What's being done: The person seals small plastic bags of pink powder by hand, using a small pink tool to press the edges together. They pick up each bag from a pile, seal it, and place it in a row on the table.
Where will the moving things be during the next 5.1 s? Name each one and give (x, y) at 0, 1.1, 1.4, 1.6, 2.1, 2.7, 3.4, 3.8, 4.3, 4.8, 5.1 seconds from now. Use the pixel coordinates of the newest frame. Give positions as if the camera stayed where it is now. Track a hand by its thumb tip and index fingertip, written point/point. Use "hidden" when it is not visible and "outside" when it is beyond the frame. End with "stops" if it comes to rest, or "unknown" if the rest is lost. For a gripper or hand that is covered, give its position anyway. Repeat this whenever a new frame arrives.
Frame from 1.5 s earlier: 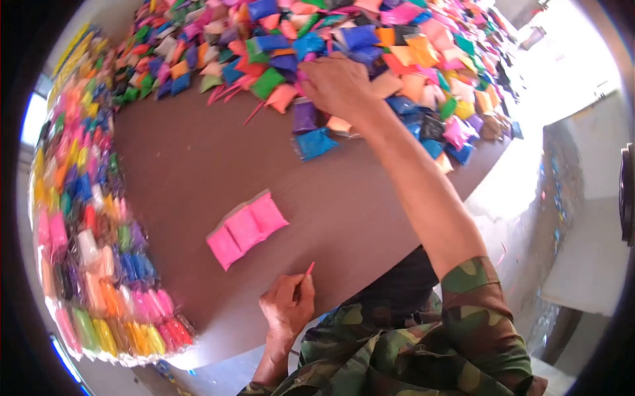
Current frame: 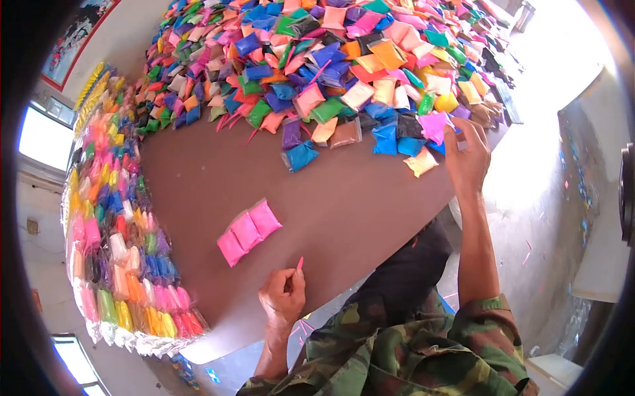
small bag of pink powder: (365, 24) (365, 24) (365, 24) (352, 30) (358, 50) (363, 194) (339, 240) (339, 251) (338, 270) (343, 274) (346, 274)
thin pink plastic tool: (299, 265) (288, 259) (288, 256) (286, 254) (289, 263) (301, 288) (286, 302) (296, 314) (312, 333) stops
left hand: (299, 271)/(295, 275) (299, 272)/(294, 276) (299, 272)/(294, 275) (298, 271)/(293, 274) (297, 271)/(293, 274) (301, 274)/(297, 276) (293, 281)/(290, 282) (327, 286)/(307, 273) (337, 280)/(330, 278) (338, 278)/(336, 270) (344, 279)/(337, 269)
right hand: (448, 129)/(454, 119) (377, 39)/(380, 34) (354, 35)/(354, 27) (356, 32)/(356, 25) (370, 41)/(368, 37) (376, 187)/(370, 177) (350, 237)/(340, 217) (338, 253)/(337, 230) (344, 274)/(338, 257) (347, 276)/(344, 269) (351, 271)/(349, 269)

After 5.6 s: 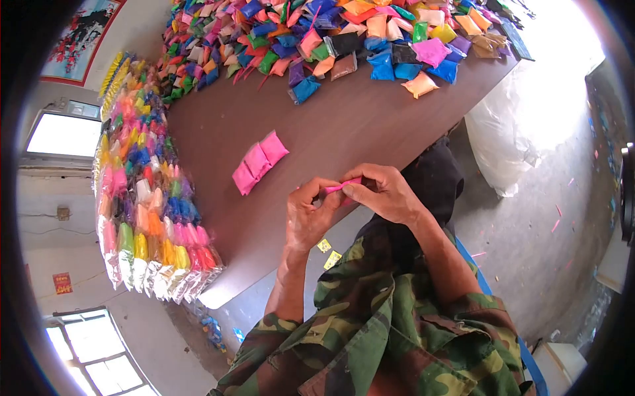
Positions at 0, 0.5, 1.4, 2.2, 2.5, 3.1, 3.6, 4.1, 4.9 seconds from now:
small bag of pink powder: (342, 186) (342, 184) (335, 182) (340, 168) (338, 175) (339, 175) (343, 172) (341, 176) (337, 179)
left hand: (344, 192)/(341, 189) (340, 186)/(340, 185) (336, 188)/(334, 187) (343, 182)/(343, 177) (339, 181)/(340, 179) (343, 190)/(341, 188) (342, 188)/(342, 187) (337, 178)/(340, 173) (341, 185)/(339, 184)
right hand: (346, 187)/(345, 185) (351, 182)/(349, 180) (345, 183)/(345, 180) (351, 175)/(350, 169) (345, 177)/(345, 174) (345, 175)/(346, 173) (347, 172)/(350, 169) (346, 177)/(349, 173) (346, 174)/(347, 174)

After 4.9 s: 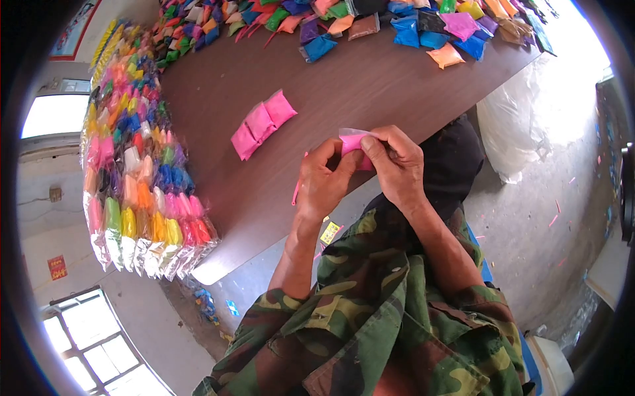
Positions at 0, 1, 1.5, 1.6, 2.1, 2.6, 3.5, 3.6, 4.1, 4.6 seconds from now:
right hand: (366, 140)/(367, 141) (357, 152)/(359, 145) (358, 153)/(358, 147) (359, 151)/(359, 145) (362, 145)/(362, 142) (358, 148)/(356, 141) (359, 155)/(355, 147) (360, 155)/(358, 150) (360, 149)/(357, 144) (358, 148)/(356, 143)

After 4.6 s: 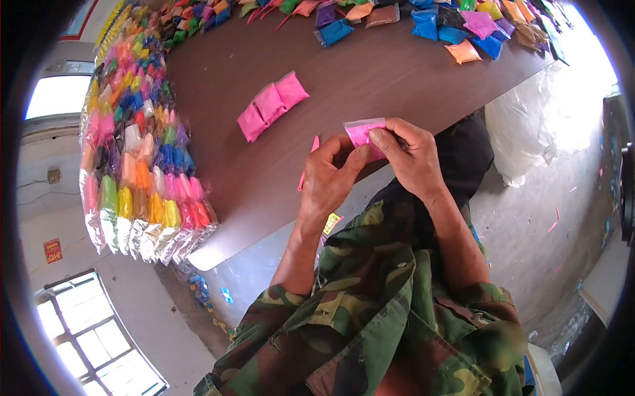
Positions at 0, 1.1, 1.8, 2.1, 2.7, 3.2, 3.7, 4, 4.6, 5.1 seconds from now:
small bag of pink powder: (365, 137) (372, 123) (373, 119) (372, 118) (372, 117) (372, 118) (374, 118) (375, 118) (375, 122) (368, 124)
thin pink plastic tool: (308, 163) (311, 158) (365, 124) (364, 104) (374, 86) (368, 95) (361, 100) hidden hidden hidden
left hand: (367, 147)/(362, 146) (307, 167)/(303, 166) (357, 132)/(352, 130) (349, 111)/(345, 109) (358, 92)/(356, 90) (354, 101)/(349, 101) (343, 104)/(339, 105) (359, 120)/(353, 119) (358, 135)/(355, 137) (354, 136)/(349, 141)
right hand: (374, 135)/(371, 129) (389, 127)/(387, 109) (378, 141)/(378, 131) (378, 137)/(378, 126) (380, 139)/(379, 126) (379, 138)/(379, 126) (379, 138)/(379, 127) (378, 142)/(380, 129) (385, 138)/(384, 129) (377, 139)/(375, 126)

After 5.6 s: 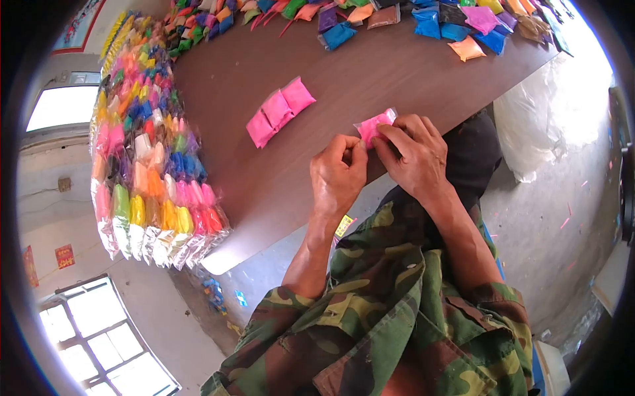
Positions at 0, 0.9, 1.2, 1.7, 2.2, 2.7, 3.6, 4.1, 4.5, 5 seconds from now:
thin pink plastic tool: hidden (359, 147) (344, 135) hidden hidden hidden (376, 106) (373, 111) (383, 119) (384, 120)
left hand: (360, 143)/(357, 147) (359, 150)/(356, 153) (343, 144)/(340, 147) (352, 135)/(349, 139) (358, 140)/(353, 140) (358, 135)/(354, 137) (367, 106)/(364, 111) (363, 113)/(360, 116) (374, 122)/(367, 125) (372, 123)/(367, 125)
right hand: (380, 140)/(383, 131) (382, 133)/(387, 131) (381, 133)/(386, 130) (381, 136)/(388, 131) (384, 134)/(384, 124) (388, 135)/(383, 128) (396, 141)/(383, 126) (379, 151)/(377, 136) (387, 149)/(381, 134) (387, 149)/(381, 135)

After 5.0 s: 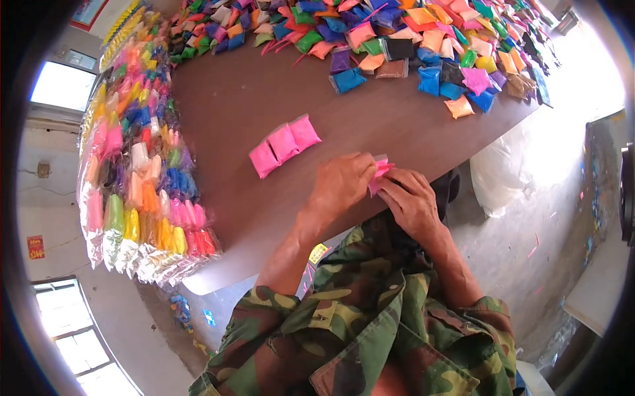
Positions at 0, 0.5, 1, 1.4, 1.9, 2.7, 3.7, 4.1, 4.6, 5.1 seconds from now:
small bag of pink powder: (378, 174) (375, 172) (375, 173) (376, 164) (377, 168) (376, 164) (377, 164) stops
thin pink plastic tool: (383, 167) (367, 168) (360, 157) (352, 155) (360, 160) (374, 167) (378, 163) (386, 159) (373, 146) (368, 151)
left hand: (373, 169)/(368, 170) (360, 170)/(354, 170) (354, 161)/(348, 163) (345, 161)/(343, 162) (363, 166)/(359, 167) (366, 170)/(362, 171) (368, 168)/(364, 169) (374, 167)/(370, 167) (366, 151)/(361, 154) (359, 155)/(354, 156)
right hand: (384, 193)/(382, 181) (381, 192)/(382, 181) (380, 194)/(381, 181) (380, 181)/(382, 167) (402, 180)/(406, 171) (384, 183)/(387, 174) stops

